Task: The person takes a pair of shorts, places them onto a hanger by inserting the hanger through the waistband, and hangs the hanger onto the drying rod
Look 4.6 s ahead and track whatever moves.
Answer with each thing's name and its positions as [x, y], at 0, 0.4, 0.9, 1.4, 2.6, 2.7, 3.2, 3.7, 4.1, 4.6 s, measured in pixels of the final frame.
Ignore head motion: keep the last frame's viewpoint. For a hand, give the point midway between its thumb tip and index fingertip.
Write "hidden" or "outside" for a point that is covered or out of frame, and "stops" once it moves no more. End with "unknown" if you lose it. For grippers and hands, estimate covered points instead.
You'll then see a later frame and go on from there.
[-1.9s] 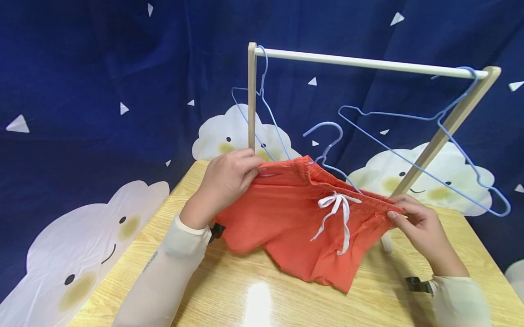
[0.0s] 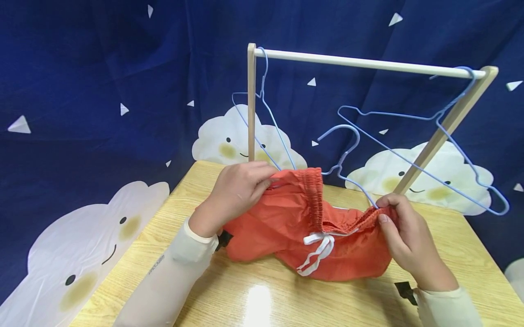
orange-red shorts with white drawstring: [305, 229] [305, 230] [310, 236] [316, 239] [322, 236] [322, 234] [319, 242] [315, 247] [314, 247] [315, 240]
light blue wire hanger: [337, 171] [339, 173] [345, 178] [350, 180] [384, 176] [384, 176] [363, 184] [360, 185] [361, 184] [354, 173]
left hand: [276, 180] [274, 181] [280, 186] [282, 191] [271, 184] [264, 186] [290, 191] [293, 196] [285, 201] [272, 191]
right hand: [382, 210] [377, 215] [374, 213] [378, 204] [404, 197] [405, 197] [390, 203] [387, 203] [386, 204] [394, 206]

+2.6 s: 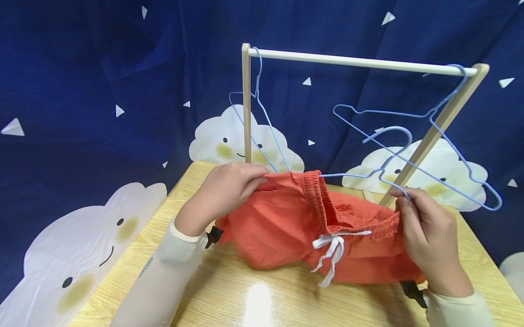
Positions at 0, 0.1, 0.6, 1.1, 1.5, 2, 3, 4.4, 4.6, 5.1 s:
orange-red shorts with white drawstring: [318, 234] [318, 232] [315, 240] [311, 245] [311, 245] [311, 238] [315, 236] [404, 234] [397, 221] [372, 193]
light blue wire hanger: [378, 174] [378, 174] [358, 182] [355, 183] [356, 182] [348, 171] [346, 169] [484, 152] [459, 139] [410, 109]
left hand: [267, 184] [261, 186] [286, 190] [289, 195] [281, 200] [268, 190] [267, 192] [274, 191] [276, 193] [281, 195]
right hand: [399, 194] [400, 195] [384, 201] [382, 201] [381, 201] [389, 203] [392, 214] [522, 208] [517, 199] [468, 170]

